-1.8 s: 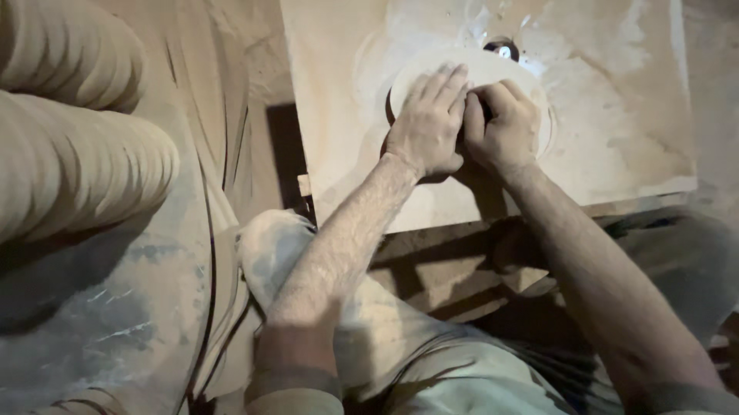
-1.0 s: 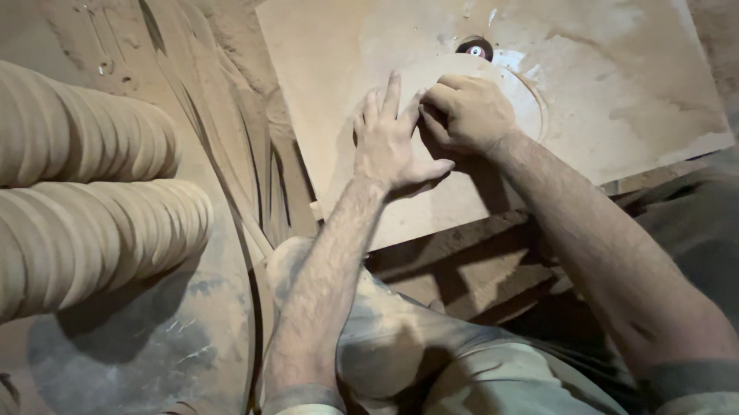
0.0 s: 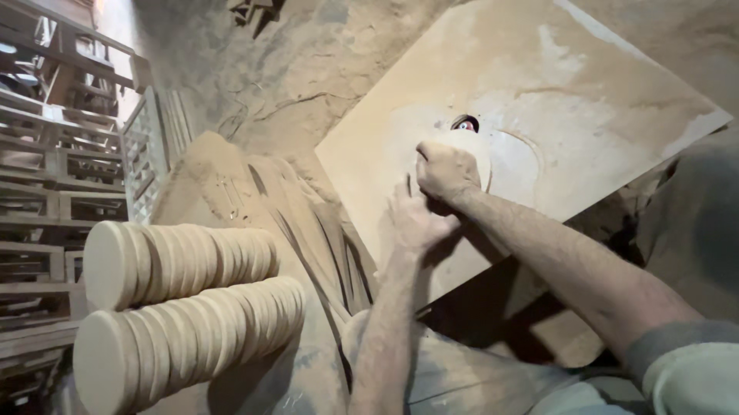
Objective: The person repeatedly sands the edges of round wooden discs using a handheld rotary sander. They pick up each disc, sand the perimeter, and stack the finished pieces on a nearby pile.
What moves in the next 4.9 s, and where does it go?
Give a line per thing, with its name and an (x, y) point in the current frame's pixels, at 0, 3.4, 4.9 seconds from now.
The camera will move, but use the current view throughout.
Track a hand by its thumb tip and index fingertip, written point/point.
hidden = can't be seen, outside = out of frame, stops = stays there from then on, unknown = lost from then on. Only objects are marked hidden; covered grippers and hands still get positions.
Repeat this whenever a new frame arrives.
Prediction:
oval wooden disc: (448, 180) (424, 165) (450, 151)
left hand: (455, 217)/(418, 174) (461, 204)/(433, 184) (475, 185)/(440, 133)
right hand: (420, 156)/(417, 153) (410, 152)/(410, 149) (434, 134)/(438, 137)

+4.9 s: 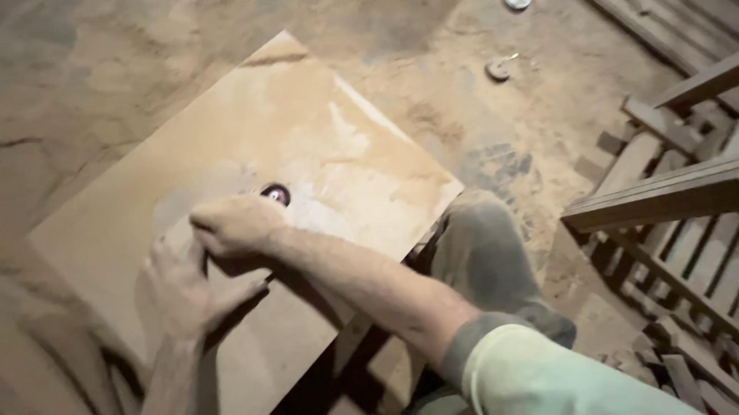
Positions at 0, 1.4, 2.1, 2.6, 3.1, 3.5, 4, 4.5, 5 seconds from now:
oval wooden disc: (224, 248) (229, 254) (228, 297) (228, 282) (232, 287) (226, 296) (219, 318) (219, 304) (210, 284)
left hand: (263, 285)/(206, 227) (259, 278)/(183, 252) (253, 337)/(193, 280) (272, 317)/(191, 291) (278, 312)/(199, 295) (272, 318)/(191, 302) (238, 377)/(186, 305) (274, 345)/(193, 307) (266, 324)/(187, 288)
right hand: (198, 229)/(207, 232) (188, 230)/(192, 227) (198, 262)/(201, 254) (187, 263)/(189, 256) (192, 263)/(199, 264) (182, 271)/(193, 269) (179, 281)/(184, 270) (176, 275)/(182, 267) (171, 259)/(179, 257)

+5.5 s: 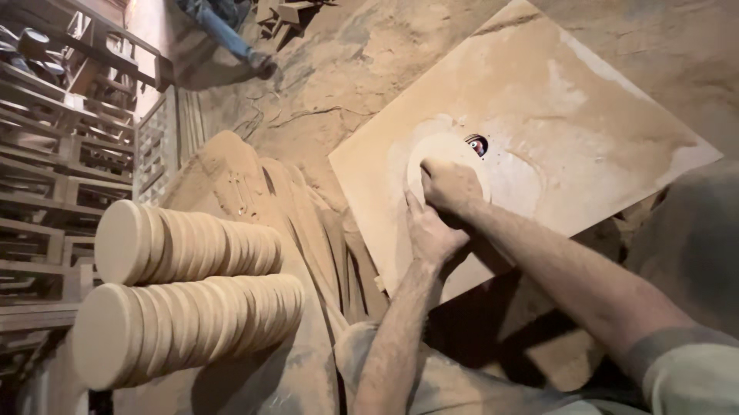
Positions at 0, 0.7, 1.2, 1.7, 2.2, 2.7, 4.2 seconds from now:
oval wooden disc: (448, 181) (448, 185) (452, 185) (445, 181) (446, 179) (449, 181) (459, 191)
left hand: (477, 223)/(434, 196) (465, 228)/(445, 191) (477, 218)/(452, 201) (466, 218)/(443, 204) (441, 225)/(419, 165) (458, 226)/(421, 175) (458, 214)/(433, 189)

